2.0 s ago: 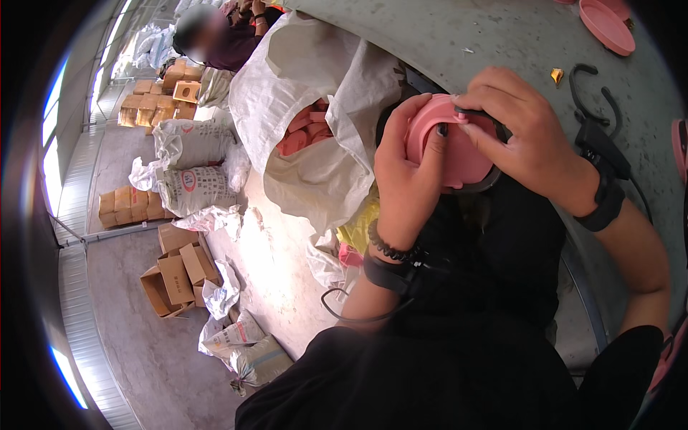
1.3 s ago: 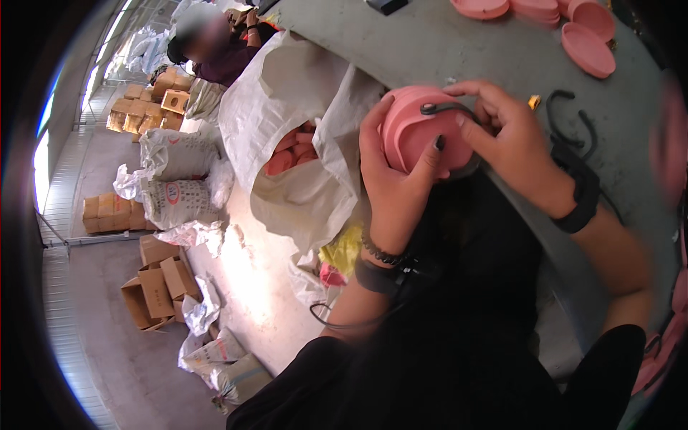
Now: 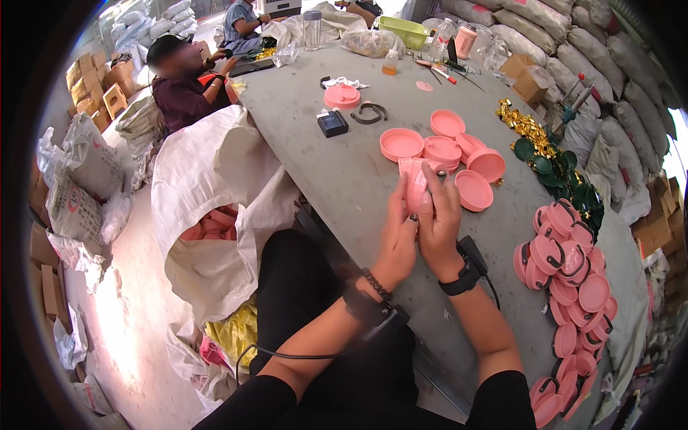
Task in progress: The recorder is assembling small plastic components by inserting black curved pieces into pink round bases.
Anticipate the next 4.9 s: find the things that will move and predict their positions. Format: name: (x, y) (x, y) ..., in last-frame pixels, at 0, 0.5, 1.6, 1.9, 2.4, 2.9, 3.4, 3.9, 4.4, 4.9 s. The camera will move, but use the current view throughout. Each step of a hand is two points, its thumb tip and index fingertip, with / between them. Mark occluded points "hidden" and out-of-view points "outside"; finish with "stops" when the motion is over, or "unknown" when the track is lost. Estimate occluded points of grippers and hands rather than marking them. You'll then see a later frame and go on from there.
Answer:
pink round lid: (424, 185) (410, 194) (417, 208) (554, 195) hidden hidden hidden hidden hidden hidden
black curved handle: (442, 175) (392, 217) (432, 211) (561, 195) hidden hidden hidden hidden hidden hidden
pink round lid: (412, 177) hidden (403, 214) (399, 212) (404, 210) (402, 208) (424, 230) (422, 267) (425, 260) (420, 267)
black curved handle: (460, 257) (460, 257) (460, 257) (460, 257) (460, 257) (459, 264) (447, 264) (436, 296) (442, 290) (437, 249)
pink round lid: (403, 172) hidden (384, 216) (379, 216) (390, 229) (390, 231) (406, 250) (403, 274) (403, 269) (398, 275)
left hand: (415, 216)/(405, 175) (375, 194)/(396, 191) (380, 199)/(399, 191) (379, 199)/(395, 192) (381, 202)/(392, 195) (375, 200)/(393, 195) (404, 207)/(425, 215) (428, 233)/(439, 247) (420, 226)/(434, 237) (422, 233)/(435, 245)
right hand: (426, 194)/(428, 169) (387, 226)/(382, 193) (409, 239)/(424, 171) (544, 207)/(565, 175) (467, 242)/(474, 227) (450, 275)/(461, 269) (443, 268)/(454, 261) (428, 298)/(432, 282) (432, 290)/(439, 281) (415, 300)/(433, 289)

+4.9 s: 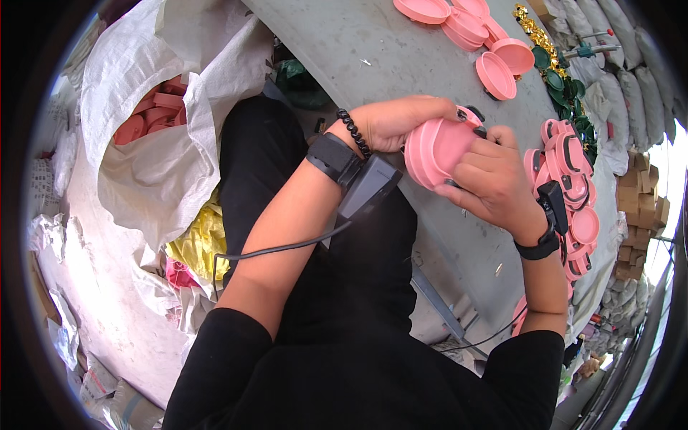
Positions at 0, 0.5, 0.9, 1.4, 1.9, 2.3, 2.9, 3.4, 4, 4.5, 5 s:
pink round lid: (449, 152) (449, 148) (447, 150) (445, 150) (445, 149) (443, 147) (456, 122) (453, 98) (506, 134) (591, 162) hidden
black curved handle: (480, 133) (487, 163) (474, 155) (465, 158) (457, 165) (441, 157) (446, 124) (442, 92) (613, 139) hidden hidden
pink round lid: (414, 157) (412, 153) (407, 155) (404, 154) (405, 154) (406, 154) (432, 137) (425, 78) (448, 117) (427, 106) (426, 97)
left hand: (456, 108)/(464, 126) (451, 105)/(462, 117) (453, 111)/(464, 119) (454, 111)/(466, 118) (456, 107)/(465, 116) (455, 107)/(463, 118) (459, 99)/(462, 95) (453, 87)/(450, 90) (419, 74)/(452, 85) (419, 91)/(429, 78) (411, 83)/(424, 72)
right hand: (442, 193)/(467, 183) (478, 135)/(488, 123) (479, 130)/(483, 116) (459, 129)/(484, 127) (462, 128)/(485, 126) (468, 121)/(483, 121) (488, 91)/(481, 103) (466, 94)/(477, 75) (516, 146)/(519, 103) (585, 148)/(607, 157) (461, 128)/(470, 127)

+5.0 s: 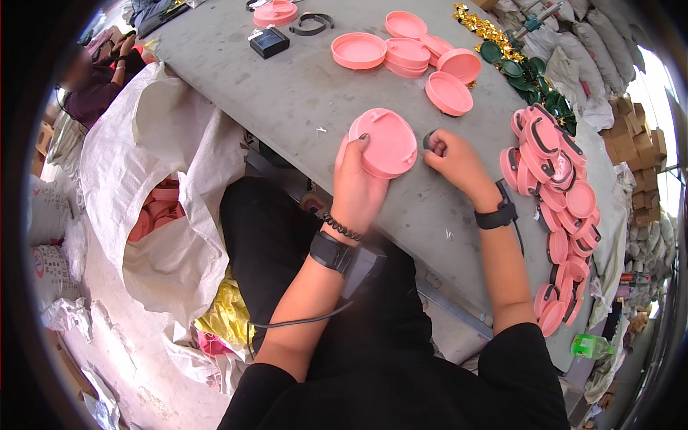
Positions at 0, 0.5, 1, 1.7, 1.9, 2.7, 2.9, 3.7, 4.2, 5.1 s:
pink round lid: (383, 143) (396, 142) (420, 151) (429, 151) (430, 152) (387, 151) (388, 151) (378, 150) (385, 151) (417, 175)
black curved handle: (428, 142) (451, 145) (446, 165) (458, 171) (449, 173) (412, 184) (413, 184) (397, 189) (402, 191) (438, 174)
left hand: (364, 136)/(375, 119) (384, 142)/(400, 139) (434, 189)/(430, 175) (446, 197)/(438, 185) (446, 200)/(439, 187) (393, 156)/(400, 133) (392, 158)/(391, 125) (375, 153)/(364, 107) (382, 152)/(374, 110) (409, 166)/(424, 133)
right hand: (428, 157)/(437, 151) (457, 140)/(448, 153) (450, 146)/(433, 162) (464, 137)/(442, 151) (462, 141)/(443, 158) (422, 148)/(425, 144) (422, 149)/(423, 138) (413, 162)/(418, 150) (417, 158)/(416, 146) (446, 145)/(444, 155)

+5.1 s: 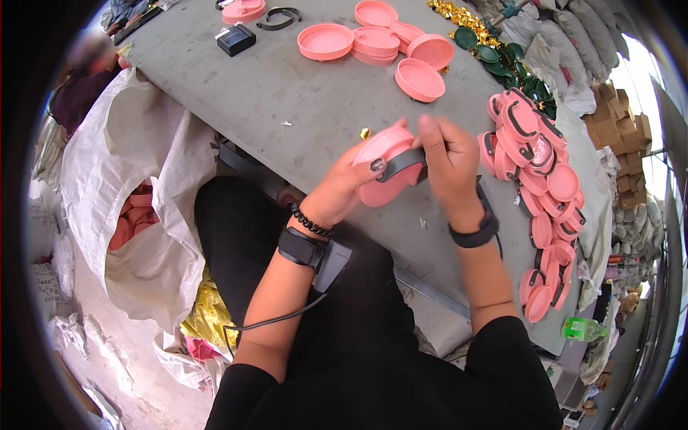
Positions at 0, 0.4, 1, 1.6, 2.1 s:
pink round lid: (387, 163) (416, 155) (501, 108) hidden hidden
black curved handle: (404, 160) (427, 133) hidden hidden hidden
pink round lid with black handle: (419, 80) (419, 80) (419, 80) (415, 78) (563, 132)
left hand: (376, 154)/(395, 121) (354, 127)/(397, 134) (378, 142)/(393, 137) (374, 142)/(383, 132) (367, 143)/(377, 132)
right hand: (415, 130)/(415, 142) (441, 122)/(435, 118) (492, 96)/(501, 80) (456, 76)/(442, 79) (563, 135)/(571, 135)

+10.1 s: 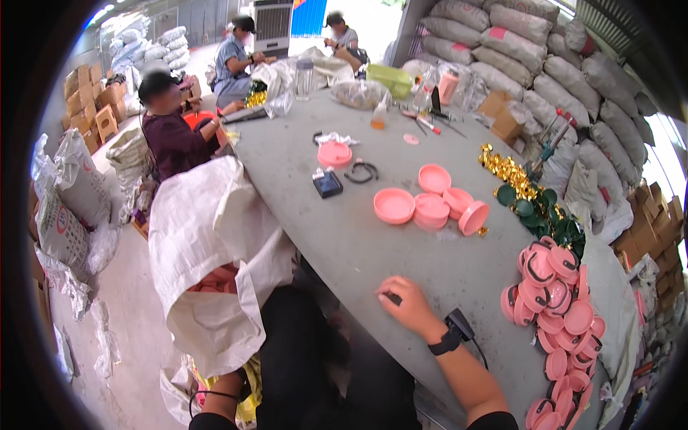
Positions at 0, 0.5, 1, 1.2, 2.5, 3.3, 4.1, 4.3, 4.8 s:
bunch of black curved handles: hidden hidden hidden hidden (219, 384) (208, 392) (172, 390) (171, 389) (352, 296)
left hand: (323, 255)/(321, 235) (273, 294)/(272, 275) (243, 344)/(243, 329) (240, 359)/(239, 345) (211, 385)/(218, 373) (209, 401)/(222, 388) (174, 391)/(158, 363) (167, 385)/(146, 354) (350, 295)/(340, 252)
right hand: (385, 299)/(383, 294) (386, 296)/(385, 291) (384, 296)/(382, 292) (383, 295)/(382, 291) (393, 287)/(392, 284) (394, 283)/(393, 279) (391, 288)/(388, 284) (392, 287)/(388, 283) (436, 256)/(426, 253)

